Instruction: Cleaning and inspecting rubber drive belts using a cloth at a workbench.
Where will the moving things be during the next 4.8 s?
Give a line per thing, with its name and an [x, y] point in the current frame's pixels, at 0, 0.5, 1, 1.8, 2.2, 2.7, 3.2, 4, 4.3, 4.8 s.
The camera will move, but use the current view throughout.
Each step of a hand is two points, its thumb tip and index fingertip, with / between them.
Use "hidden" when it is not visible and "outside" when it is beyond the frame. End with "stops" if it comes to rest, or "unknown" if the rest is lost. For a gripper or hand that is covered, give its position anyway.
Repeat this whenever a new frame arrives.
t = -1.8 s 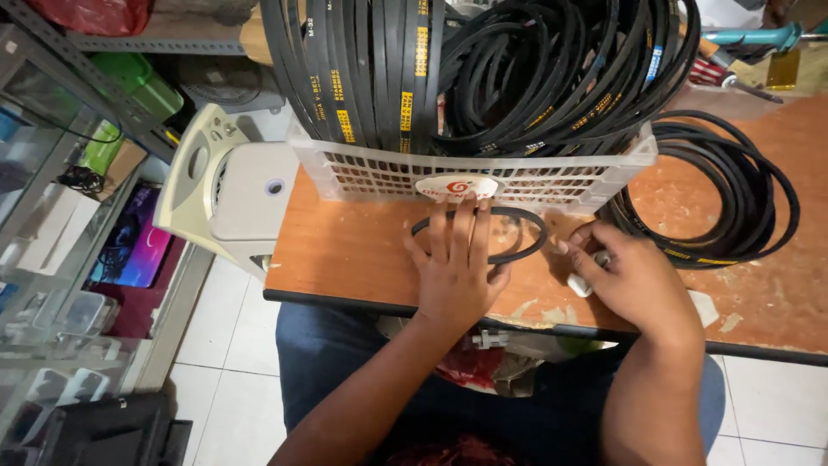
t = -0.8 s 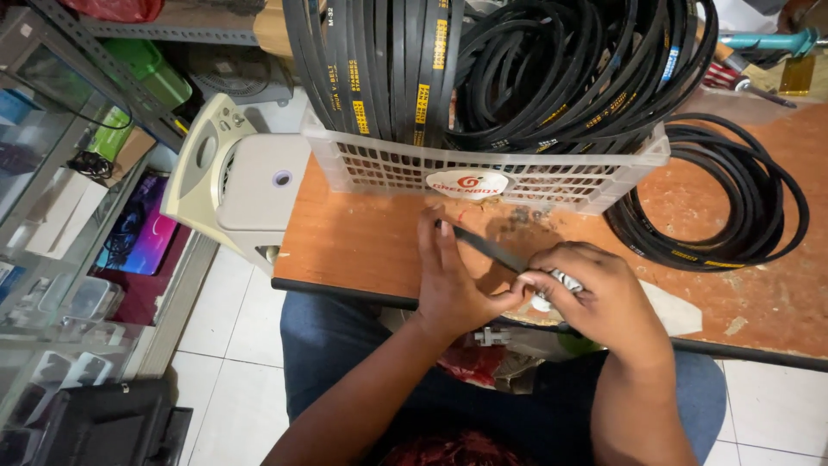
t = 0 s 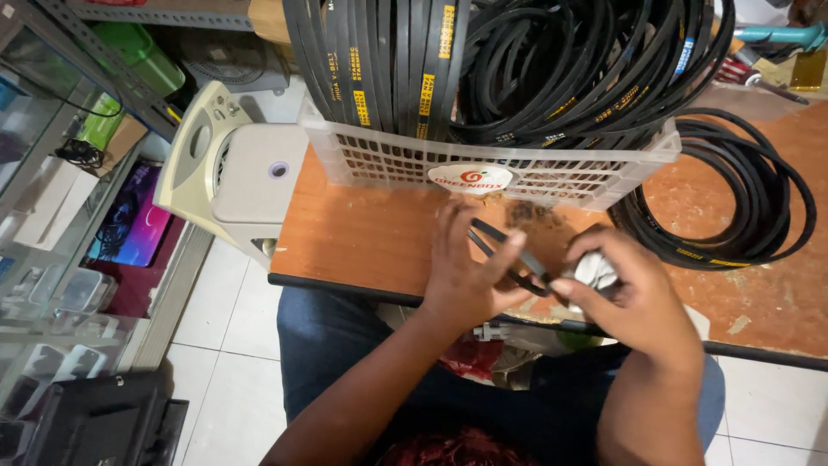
small black rubber drive belt: [505, 255] [511, 255] [500, 253] [508, 255] [507, 254] [507, 254] [494, 239] [478, 231] [474, 231] [489, 229]
white wiping cloth: [593, 274] [579, 261] [560, 280] [571, 285] [566, 285] [564, 283] [544, 268] [511, 265] [508, 267] [526, 278]
left hand: [541, 290]/[519, 234] [537, 284]/[527, 236] [536, 289]/[525, 242] [546, 286]/[540, 242] [543, 286]/[539, 243] [543, 289]/[539, 242] [528, 260]/[498, 214] [502, 265]/[468, 195] [507, 269]/[461, 198] [522, 269]/[465, 186]
right hand: [556, 284]/[568, 262] [572, 263]/[584, 234] [545, 291]/[552, 237] [553, 294]/[542, 273] [556, 295]/[536, 274] [555, 297]/[537, 273] [527, 283]/[517, 254] [496, 289]/[488, 278] [493, 283]/[480, 274] [511, 288]/[499, 276]

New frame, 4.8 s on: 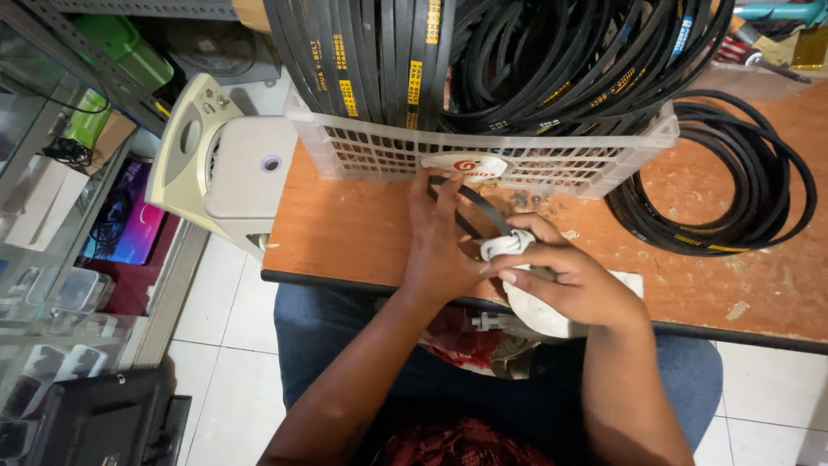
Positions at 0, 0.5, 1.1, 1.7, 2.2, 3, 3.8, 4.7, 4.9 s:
small black rubber drive belt: [481, 220] [475, 225] [505, 253] [486, 235] [488, 238] [465, 219] [500, 240] [515, 225] [527, 252]
white wiping cloth: [520, 269] [551, 256] [590, 263] [525, 258] [524, 263] [518, 255] [552, 262] [553, 263] [580, 264]
left hand: [516, 261]/[456, 177] [512, 257]/[464, 187] [503, 257]/[515, 246] [513, 261]/[507, 229] [511, 261]/[494, 210] [499, 267]/[436, 162] [522, 254]/[521, 245] [462, 217]/[466, 179] [490, 242]/[513, 210]
right hand: [505, 280]/[493, 268] [568, 270]/[541, 250] [586, 259]/[578, 247] [491, 289]/[481, 259] [478, 269]/[484, 258] [480, 259]/[475, 252] [520, 240]/[547, 189] [583, 192]/[580, 178] [551, 210]/[565, 183]

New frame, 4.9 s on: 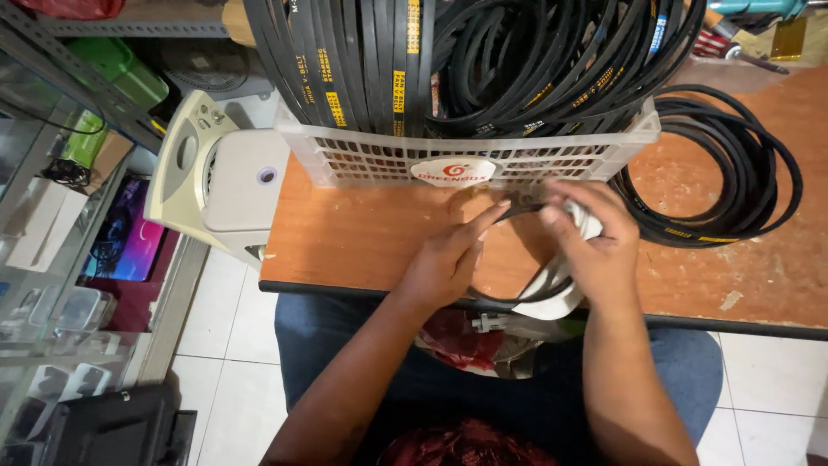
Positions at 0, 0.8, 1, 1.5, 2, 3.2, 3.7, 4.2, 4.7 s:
small black rubber drive belt: [515, 250] [508, 255] [502, 311] [496, 259] [499, 275] [494, 295] [494, 222] [493, 299] [524, 215]
white wiping cloth: [567, 259] [563, 263] [548, 270] [558, 253] [558, 264] [540, 268] [537, 270] [537, 270] [550, 258]
left hand: [479, 241]/[499, 209] [475, 236]/[496, 207] [489, 260]/[522, 248] [472, 236]/[500, 222] [463, 236]/[494, 231] [502, 264]/[515, 232] [473, 234]/[450, 171] [505, 270]/[511, 227] [496, 254]/[464, 170]
right hand: [536, 207]/[548, 180] [551, 205]/[555, 179] [497, 232]/[501, 209] [554, 186]/[556, 170] [563, 199]/[551, 188] [497, 250]/[486, 214] [544, 197]/[561, 167] [491, 246]/[492, 211] [587, 206]/[607, 183]

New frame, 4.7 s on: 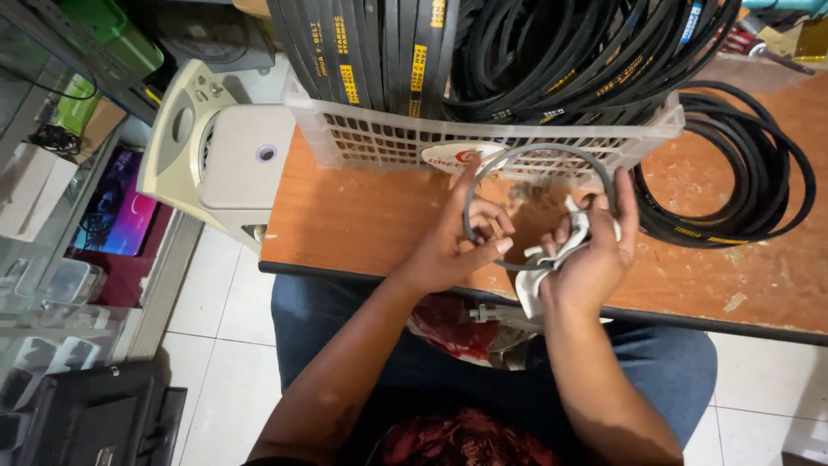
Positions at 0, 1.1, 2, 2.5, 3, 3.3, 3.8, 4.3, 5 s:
small black rubber drive belt: [537, 207] [508, 236] [534, 252] [503, 296] [507, 242] [499, 226] [514, 233] [505, 258] [501, 257]
white wiping cloth: [559, 252] [547, 256] [586, 258] [541, 260] [562, 255] [555, 250] [553, 263] [566, 263] [550, 256]
left hand: [506, 246]/[478, 158] [489, 223]/[486, 174] [513, 282]/[529, 214] [508, 257]/[513, 237] [483, 221]/[491, 177] [487, 224]/[469, 161] [502, 251]/[503, 196] [496, 254]/[506, 218] [489, 239]/[503, 201]
right hand: [602, 202]/[623, 178] [547, 193]/[564, 167] [601, 189]/[647, 154] [507, 217]/[513, 181] [572, 187]/[574, 180] [567, 201]/[574, 185] [531, 212]/[571, 165] [518, 240]/[546, 185] [506, 230]/[517, 199]

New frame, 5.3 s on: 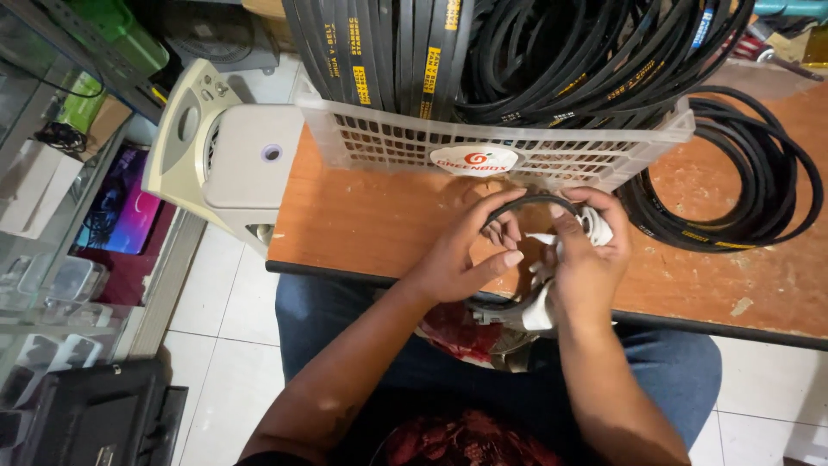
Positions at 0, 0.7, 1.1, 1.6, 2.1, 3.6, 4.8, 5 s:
small black rubber drive belt: [520, 250] [517, 203] [543, 217] [548, 249] [513, 261] [565, 210] [493, 289] [506, 242]
white wiping cloth: [559, 265] [534, 266] [550, 259] [578, 262] [560, 277] [565, 263] [546, 276] [553, 285]
left hand: [518, 255]/[520, 193] [502, 235]/[474, 159] [522, 262]/[518, 192] [521, 274]/[533, 233] [518, 254]/[516, 187] [499, 253]/[518, 200] [485, 237]/[507, 218] [490, 230]/[497, 183]
right hand: [551, 201]/[569, 191] [518, 219]/[554, 169] [566, 208]/[600, 177] [620, 201]/[624, 175] [542, 219]/[543, 180] [610, 198]/[624, 181] [501, 245]/[510, 240] [562, 211]/[562, 208]

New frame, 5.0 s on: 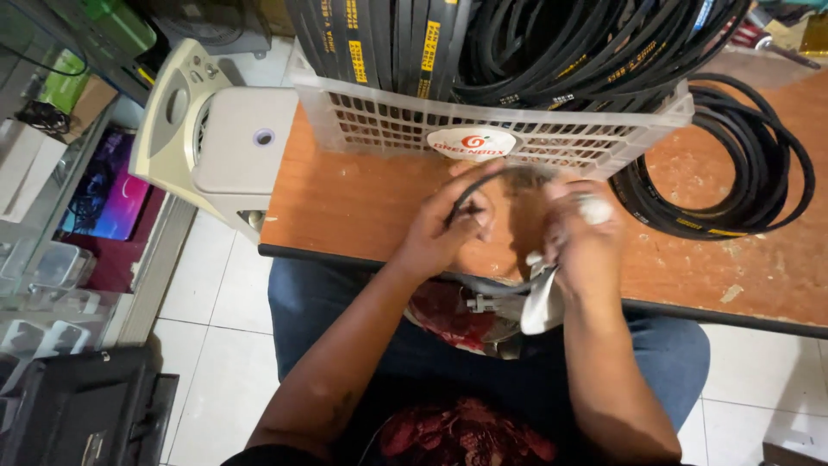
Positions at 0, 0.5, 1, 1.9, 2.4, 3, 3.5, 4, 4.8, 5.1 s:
small black rubber drive belt: [505, 228] [497, 198] [517, 224] [513, 213] [517, 239] [518, 241] [493, 247] [528, 223] [525, 233] [498, 240]
white wiping cloth: [550, 272] [529, 255] [549, 264] [538, 269] [545, 273] [579, 244] [603, 249] [590, 212] [585, 223] [603, 246]
left hand: [489, 216]/[496, 167] [414, 175]/[439, 132] [468, 175]/[475, 206] [451, 176]/[467, 204] [493, 208]/[493, 235] [497, 236]/[490, 256] [510, 237]/[505, 257] [504, 227]/[496, 250] [510, 238]/[503, 255] [512, 242]/[499, 243]
right hand: [560, 197]/[560, 194] [545, 184]/[546, 200] [560, 193]/[572, 201] [551, 187]/[568, 196] [541, 229]/[567, 208] [547, 224]/[558, 219] [510, 237]/[511, 236] [558, 173]/[569, 194] [550, 192]/[566, 202] [510, 230]/[522, 229]

